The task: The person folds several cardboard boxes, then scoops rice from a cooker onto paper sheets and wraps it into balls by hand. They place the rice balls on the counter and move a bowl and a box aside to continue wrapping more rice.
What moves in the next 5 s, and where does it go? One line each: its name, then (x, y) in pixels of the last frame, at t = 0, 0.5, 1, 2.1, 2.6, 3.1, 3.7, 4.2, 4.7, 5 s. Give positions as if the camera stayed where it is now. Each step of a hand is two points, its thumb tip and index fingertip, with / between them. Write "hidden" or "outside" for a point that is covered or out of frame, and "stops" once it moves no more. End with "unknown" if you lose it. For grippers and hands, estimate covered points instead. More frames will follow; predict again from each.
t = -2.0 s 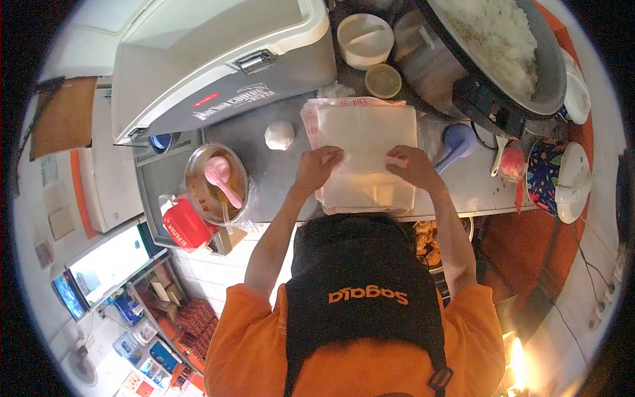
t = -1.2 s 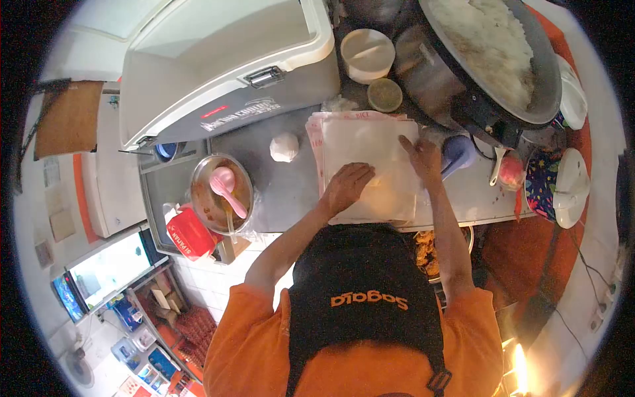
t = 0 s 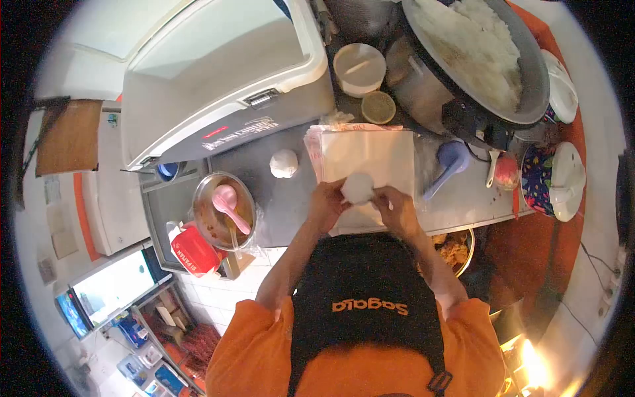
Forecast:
blue plastic rice scoop: (451, 160) (451, 160) (526, 175) (424, 71) (506, 45) (370, 182) (435, 168) (462, 163) stops
paper-wrapped rice ball: (358, 188) (309, 210) (290, 151) stops
left hand: (350, 192)/(351, 182) (325, 216)/(306, 206) (299, 162)/(275, 149) (456, 145)/(441, 93) (415, 145)/(405, 101) (354, 219)/(338, 175) (353, 230)/(343, 195) (351, 226)/(353, 217) (357, 226)/(357, 213) (357, 225)/(358, 216)
right hand: (377, 200)/(373, 194) (398, 200)/(413, 180) (512, 193)/(511, 189) (459, 93)/(457, 90) (515, 70)/(508, 84) (388, 199)/(398, 195) (439, 184)/(448, 189) (440, 396)/(393, 386) outside (488, 329)/(452, 310)

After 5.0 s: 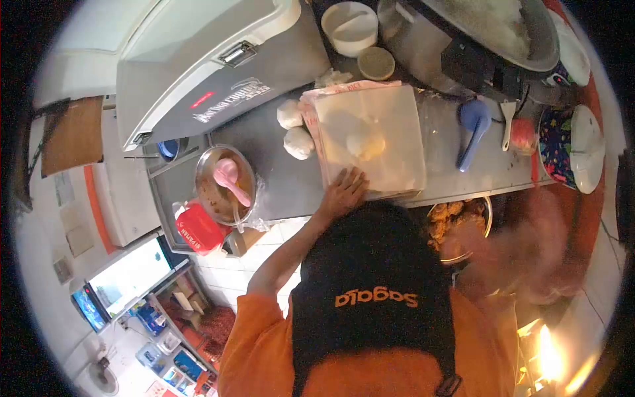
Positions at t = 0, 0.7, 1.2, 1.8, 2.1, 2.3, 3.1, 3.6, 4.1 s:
blue plastic rice scoop: (474, 122) (474, 122) (474, 122) (474, 122) (474, 122) (474, 122) (474, 122) (550, 136) outside
paper-wrapped rice ball: (367, 143) (368, 142) (375, 147) (372, 141) (368, 151) (365, 137) (341, 198) (302, 172) (303, 171)
left hand: (363, 192)/(364, 181) (345, 150)/(339, 137) (361, 161)/(368, 139) (346, 140)/(352, 126) (343, 166)/(347, 155) (342, 155)/(344, 140) (346, 197)/(342, 179) (316, 167)/(273, 148) (460, 78)/(413, 15)
right hand: (515, 314)/(464, 281) (390, 137)/(392, 134) (414, 153)/(420, 146) (396, 152)/(391, 139) (395, 157)/(387, 148) (391, 143)/(386, 134) (385, 173)/(397, 140) (535, 151)/(532, 147) (470, 10)/(472, 8)

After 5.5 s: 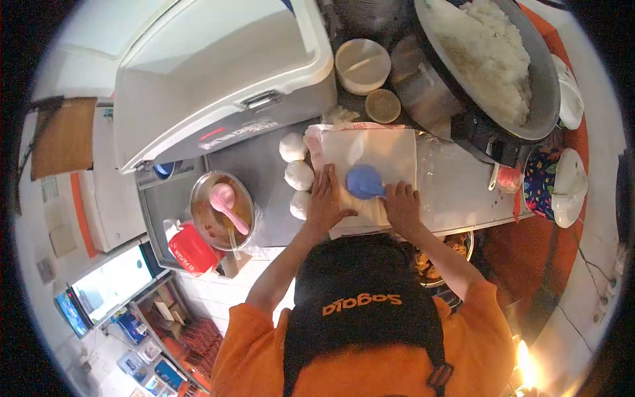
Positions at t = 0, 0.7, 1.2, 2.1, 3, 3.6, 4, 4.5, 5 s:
blue plastic rice scoop: (365, 183) (449, 172) stops
paper-wrapped rice ball: (368, 175) (368, 175) (366, 181) (370, 187) (373, 186) (372, 174) (368, 180) (362, 190) (291, 196)
left hand: (357, 211)/(332, 167) (352, 228)/(351, 206) (347, 220)/(348, 208) (362, 204)/(360, 194) (363, 201)/(372, 181) (360, 178)/(364, 159) (346, 196)/(349, 188) (349, 191)/(353, 187) (302, 197)/(299, 188)
right hand: (380, 195)/(391, 187) (447, 186)/(462, 183) (391, 221)/(383, 211) (384, 202)/(389, 197) (410, 198)/(418, 189) (391, 187)/(389, 171) (391, 194)/(386, 186) (379, 201)/(376, 193) (393, 213)/(401, 192)

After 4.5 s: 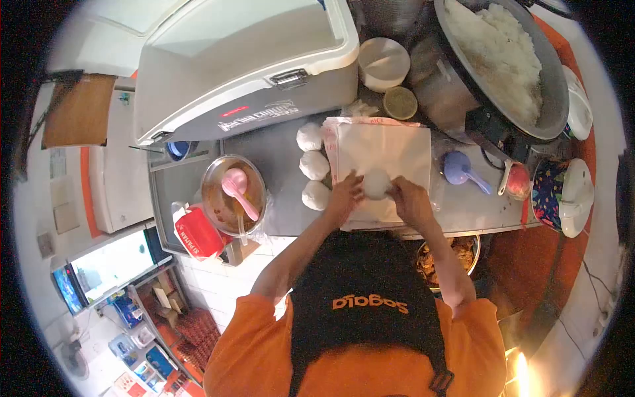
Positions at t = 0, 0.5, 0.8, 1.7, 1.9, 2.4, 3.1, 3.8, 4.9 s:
blue plastic rice scoop: (459, 169) (459, 169) (457, 169) (457, 46) (448, 64) (458, 71) (510, 52) (383, 177) (459, 166)
paper-wrapped rice ball: (375, 184) (306, 183) (288, 142) stops
paper-wrapped rice ball: hidden (393, 178) (393, 178) (393, 178) (393, 178) (393, 178) (393, 178) (393, 178) (379, 174)
left hand: (363, 183)/(367, 180) (317, 182)/(314, 174) (284, 139)/(268, 137) (476, 107)/(454, 70) (479, 108)/(458, 78) (483, 89)/(424, 21) (467, 98)/(414, 33) (373, 213)/(350, 163) (355, 212)/(359, 204)
right hand: (392, 194)/(389, 186) (406, 204)/(414, 184) (476, 186)/(480, 175) (486, 66)/(486, 55) (477, 82)/(478, 76) (486, 91)/(488, 90) (524, 74)/(527, 92) (388, 192)/(403, 186) (392, 221)/(390, 207)

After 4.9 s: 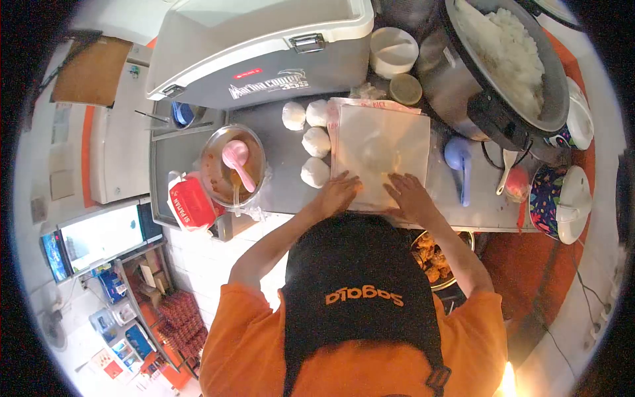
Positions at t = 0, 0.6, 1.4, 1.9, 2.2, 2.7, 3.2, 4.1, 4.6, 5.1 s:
blue plastic rice scoop: (459, 159) (459, 159) (459, 159) (459, 159) (459, 159) (459, 159) (458, 157) (462, 48) (472, 72) (528, 128)
paper-wrapped rice ball: (380, 156) (380, 149) (388, 147) (382, 159) (382, 151) (364, 203) (292, 145) stops
left hand: (353, 193)/(357, 185) (354, 154)/(349, 142) (382, 157)/(383, 135) (357, 169)/(363, 161) (357, 149)/(361, 146) (366, 186)/(375, 182) (295, 144)/(279, 141) (483, 118)/(452, 53) (481, 123)/(466, 63) (386, 169)/(376, 124)
right hand: (390, 204)/(389, 189) (406, 156)/(408, 153) (407, 125)/(420, 114) (405, 176)/(402, 165) (403, 159)/(403, 153) (380, 205)/(380, 183) (458, 185)/(473, 176) (490, 63)/(491, 58) (498, 89)/(509, 99) (523, 151)/(510, 160)

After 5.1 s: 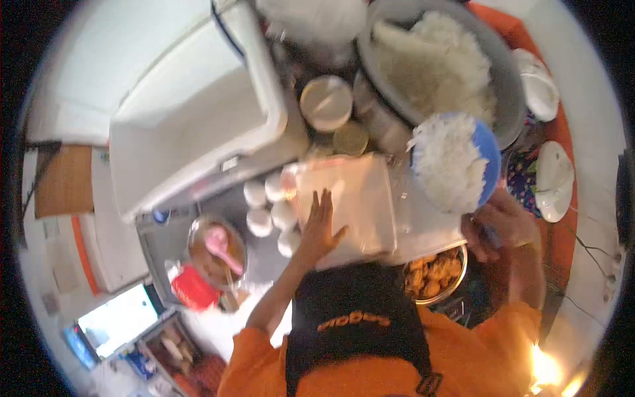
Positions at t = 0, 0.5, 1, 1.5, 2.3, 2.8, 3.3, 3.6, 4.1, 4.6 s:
blue plastic rice scoop: (476, 164) (342, 212) (422, 187) stops
paper-wrapped rice ball: (349, 208) (349, 208) (349, 208) (342, 209) (351, 211) (351, 212) (343, 204) (342, 212) (333, 276) (272, 243)
left hand: (349, 230)/(327, 193) (340, 248)/(311, 212) (334, 258)/(330, 241) (315, 233)/(317, 226) (340, 232)/(342, 213) (325, 224)/(329, 213) (322, 215)/(321, 206) (331, 224)/(328, 210) (329, 276)/(334, 261) (268, 238)/(254, 236)
right hand: (469, 203)/(458, 211) (344, 228)/(364, 226) (417, 210)/(434, 197) (369, 223)/(363, 215) (377, 205)/(380, 204) (376, 227)/(372, 224) (362, 213)/(361, 206) (355, 216)/(355, 212) (337, 274)/(335, 252) (437, 216)/(442, 209)

